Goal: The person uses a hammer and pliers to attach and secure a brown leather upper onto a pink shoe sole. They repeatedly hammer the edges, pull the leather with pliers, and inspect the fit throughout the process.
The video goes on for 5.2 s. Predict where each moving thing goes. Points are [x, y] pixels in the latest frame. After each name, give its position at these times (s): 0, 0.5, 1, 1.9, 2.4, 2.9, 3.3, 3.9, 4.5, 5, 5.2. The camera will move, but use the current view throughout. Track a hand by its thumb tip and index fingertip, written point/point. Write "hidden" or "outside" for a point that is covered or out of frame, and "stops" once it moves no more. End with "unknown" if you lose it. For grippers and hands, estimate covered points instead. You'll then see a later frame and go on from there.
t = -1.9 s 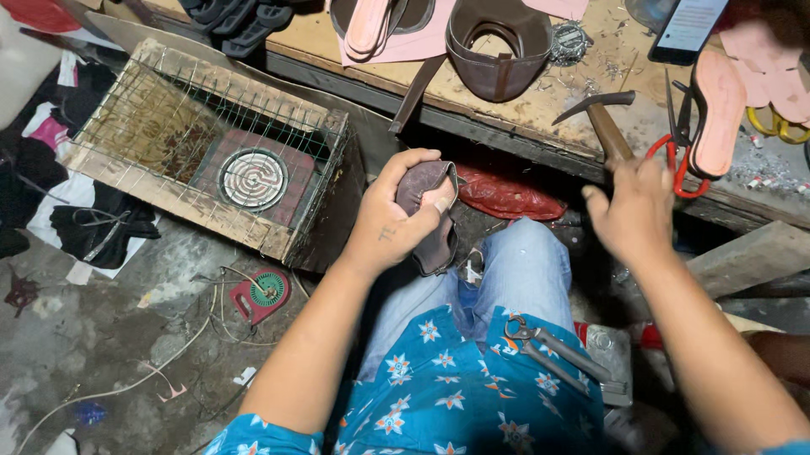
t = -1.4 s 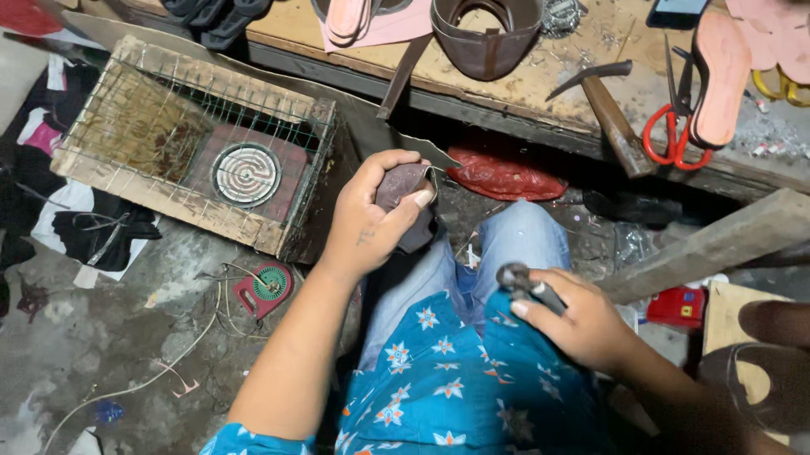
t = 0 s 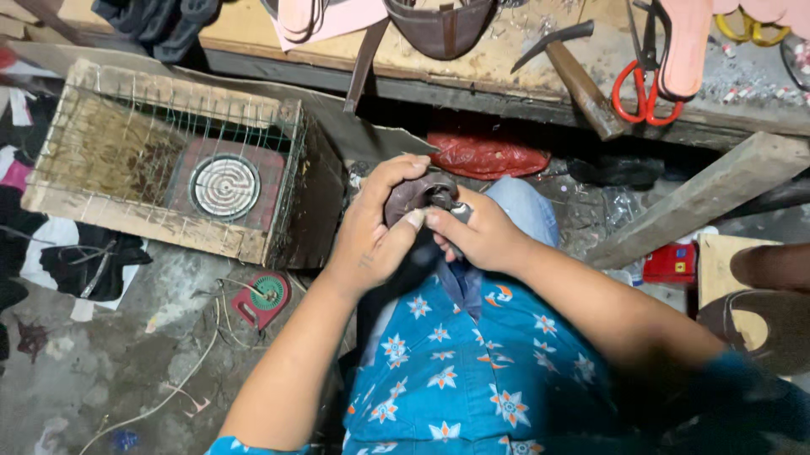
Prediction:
brown leather shoe with pink sole: [413, 200] [420, 192] [406, 179] [389, 219] [393, 202] [380, 201] [381, 208] [375, 212] [376, 204] [370, 213] [374, 218]
grey-handled pliers: [452, 211] [472, 205] [445, 188] [405, 248] [433, 240] [409, 229] [399, 244] [411, 257] [391, 234] [387, 273] [393, 281]
left hand: [412, 216]/[417, 168] [418, 202]/[422, 158] [411, 191]/[410, 143] [381, 196]/[385, 174] [390, 208]/[389, 183] [379, 206]/[380, 180] [370, 202]/[376, 172] [369, 216]/[371, 195] [371, 207]/[371, 183] [362, 210]/[367, 195] [361, 218]/[359, 192]
right hand: [429, 214]/[426, 216] [457, 223]/[456, 173] [451, 197]/[463, 173] [406, 279]/[412, 243] [442, 255]/[426, 217] [413, 234]/[417, 211] [417, 269]/[427, 241] [414, 274]/[404, 254] [394, 239]/[403, 221] [388, 289]/[384, 277] [394, 297]/[375, 296]

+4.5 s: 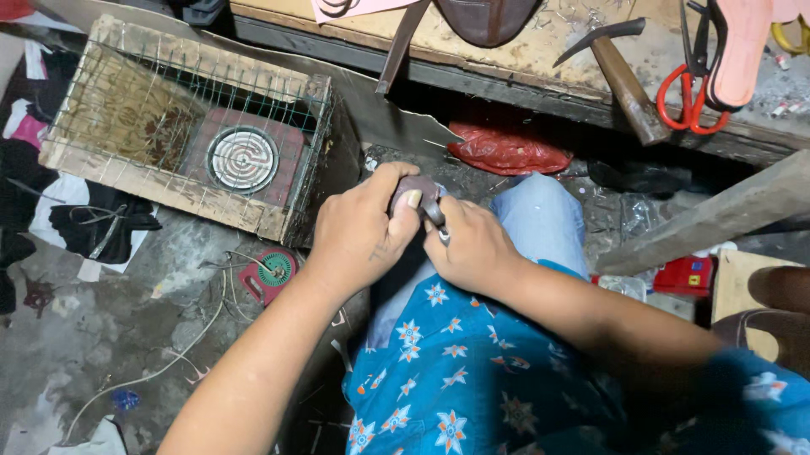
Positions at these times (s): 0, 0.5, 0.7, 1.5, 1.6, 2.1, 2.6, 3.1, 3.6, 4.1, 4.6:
brown leather shoe with pink sole: [415, 193] [409, 203] [412, 208] [423, 209] [428, 215] [428, 222] [417, 207] [418, 211] [419, 213] [428, 218] [437, 220]
grey-handled pliers: [439, 227] [430, 255] [434, 263] [433, 245] [434, 264] [440, 274] [445, 237] [426, 260] [446, 264] [441, 273] [453, 253]
left hand: [410, 197]/[411, 172] [403, 199]/[407, 183] [400, 208]/[398, 180] [411, 210]/[424, 181] [409, 217]/[424, 192] [405, 229]/[410, 204] [421, 215]/[411, 187] [404, 212]/[400, 194] [404, 220]/[402, 195] [413, 228]/[407, 203] [434, 242]/[420, 213]
right hand: [425, 230]/[435, 212] [416, 281]/[411, 267] [423, 289]/[401, 286] [430, 270]/[450, 241] [432, 294]/[435, 262] [420, 293]/[422, 292] [426, 243]/[430, 231] [413, 291]/[400, 260] [445, 268]/[422, 277] [436, 294]/[427, 286] [440, 264]/[440, 256]

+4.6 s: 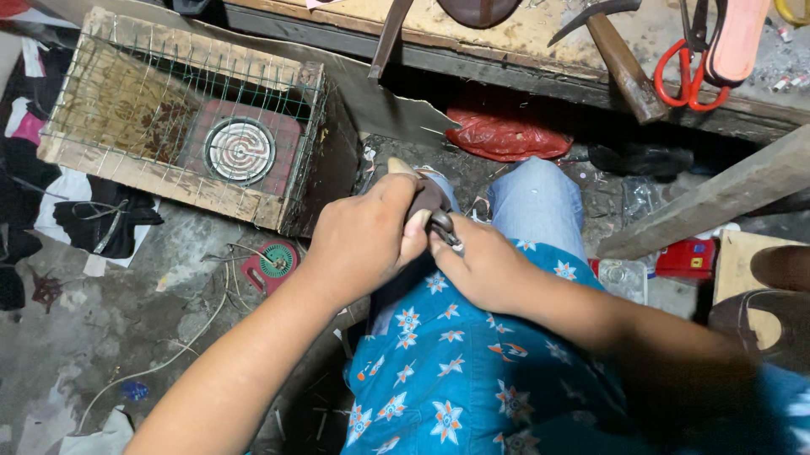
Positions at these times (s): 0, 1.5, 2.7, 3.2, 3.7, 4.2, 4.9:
brown leather shoe with pink sole: [428, 198] [446, 214] [447, 212] stops
grey-handled pliers: [447, 234] [454, 272] [441, 275] [428, 236] [431, 279] [452, 287] [437, 281]
left hand: [425, 221]/[411, 192] [423, 226]/[417, 205] [414, 227]/[419, 200] [408, 220]/[410, 194] [405, 216]/[408, 198] [409, 235]/[410, 207] [406, 224]/[399, 213]
right hand: [433, 245]/[434, 237] [445, 268]/[419, 264] [432, 269]/[411, 263] [424, 245]/[434, 235] [421, 274]/[404, 269] [429, 269]/[420, 267] [424, 269]/[410, 264]

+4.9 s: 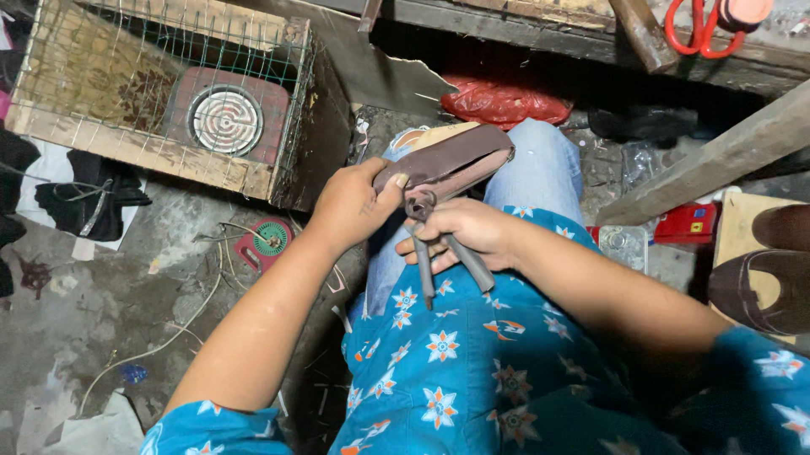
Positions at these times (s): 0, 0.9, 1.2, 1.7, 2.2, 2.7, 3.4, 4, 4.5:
brown leather shoe with pink sole: [447, 163] [448, 161] [440, 166] [466, 185] [479, 178] [483, 182] [482, 183] [483, 182] [454, 126]
wooden-handled hammer: [642, 28] [642, 28] [642, 28] outside [599, 100] [704, 69] [641, 52] [583, 93] [686, 84]
grey-handled pliers: [437, 243] [427, 223] [506, 236] [552, 281] stops
left hand: [403, 183]/[396, 173] [411, 189]/[386, 194] [401, 208]/[378, 198] [481, 106]/[477, 104] [478, 62]/[509, 107] [488, 70]/[512, 113] [476, 63]/[512, 112] [468, 64]/[507, 108] [463, 130]/[469, 78]
right hand: [423, 230]/[408, 227] [444, 237]/[444, 221] [521, 260]/[515, 218] [609, 59]/[647, 3] [578, 181]/[578, 168] [605, 177]/[599, 173] [580, 150]/[577, 153] [549, 150]/[568, 157] [621, 140]/[642, 81]

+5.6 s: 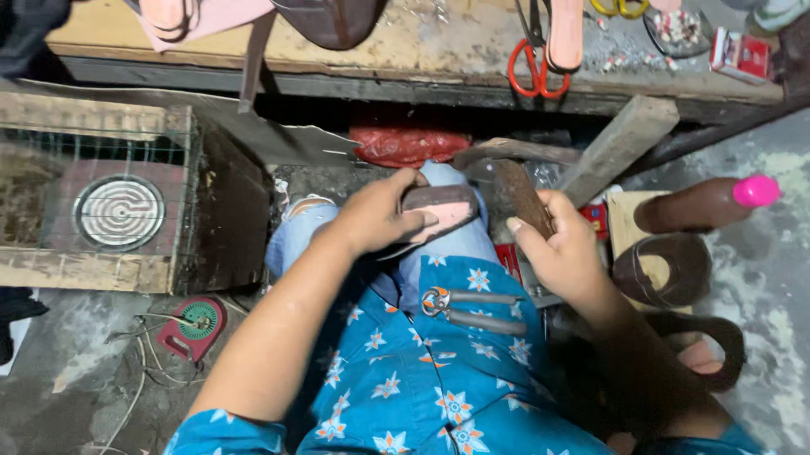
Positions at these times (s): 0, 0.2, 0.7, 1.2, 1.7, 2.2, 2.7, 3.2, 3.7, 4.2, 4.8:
brown leather shoe with pink sole: [424, 217] [416, 217] [422, 217] [420, 218] [414, 217] [410, 217] [417, 211] [376, 222] [424, 217] [402, 242] [400, 231]
wooden-handled hammer: [520, 192] [528, 220] [545, 214] [652, 224] [671, 271] [500, 242] [571, 178] [484, 210] [539, 182] [527, 234] [551, 194]
left hand: [429, 225]/[424, 188] [423, 232]/[422, 193] [426, 231]/[429, 194] [421, 228]/[420, 197] [421, 226]/[418, 197] [417, 227]/[415, 197] [429, 230]/[419, 189] [396, 234]/[386, 202] [426, 234]/[424, 192] [434, 253]/[438, 218] [435, 244]/[425, 210]
right hand: [516, 226]/[527, 200] [515, 241]/[519, 225] [529, 239]/[534, 221] [568, 246]/[570, 226] [543, 248]/[551, 228] [494, 264]/[497, 242] [560, 213]/[579, 154] [501, 231]/[509, 185] [530, 218]/[545, 167] [532, 269]/[542, 226] [545, 228]/[561, 179]

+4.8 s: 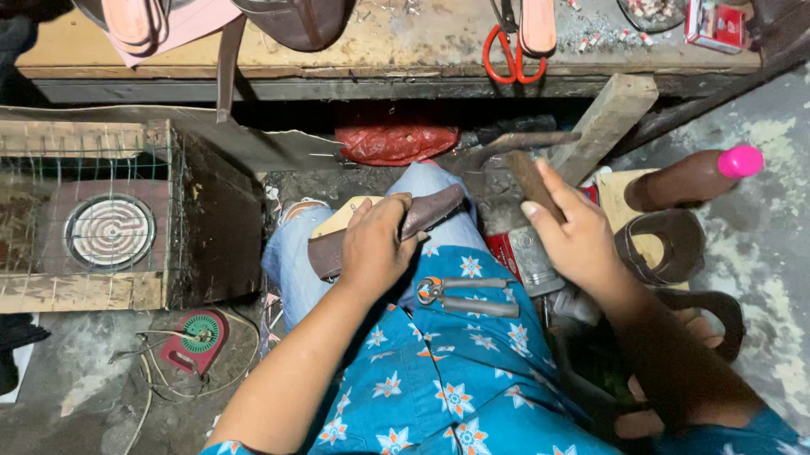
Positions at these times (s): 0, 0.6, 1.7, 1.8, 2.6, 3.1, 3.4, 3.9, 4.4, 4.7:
brown leather shoe with pink sole: [386, 227] [283, 192] [281, 219] [285, 221] [319, 244] [301, 201] [308, 220] [347, 248] [353, 227] [330, 253]
wooden-handled hammer: [530, 178] [437, 43] [448, 61] stops
left hand: [422, 237]/[410, 204] [278, 190]/[257, 167] [236, 214]/[258, 195] [230, 215]/[258, 201] [304, 223]/[324, 208] [265, 201]/[278, 184] [274, 214]/[283, 192] [341, 248]/[338, 225] [301, 230]/[295, 211] [288, 214]/[278, 178]
right hand: [529, 213]/[542, 163] [459, 75]/[451, 40] [327, 242]/[305, 191] [331, 250]/[310, 207] [346, 207]/[329, 173] [368, 225]/[359, 241] [363, 238]/[351, 242] [360, 179]/[341, 162] [373, 198]/[348, 193] [347, 222]/[339, 227]

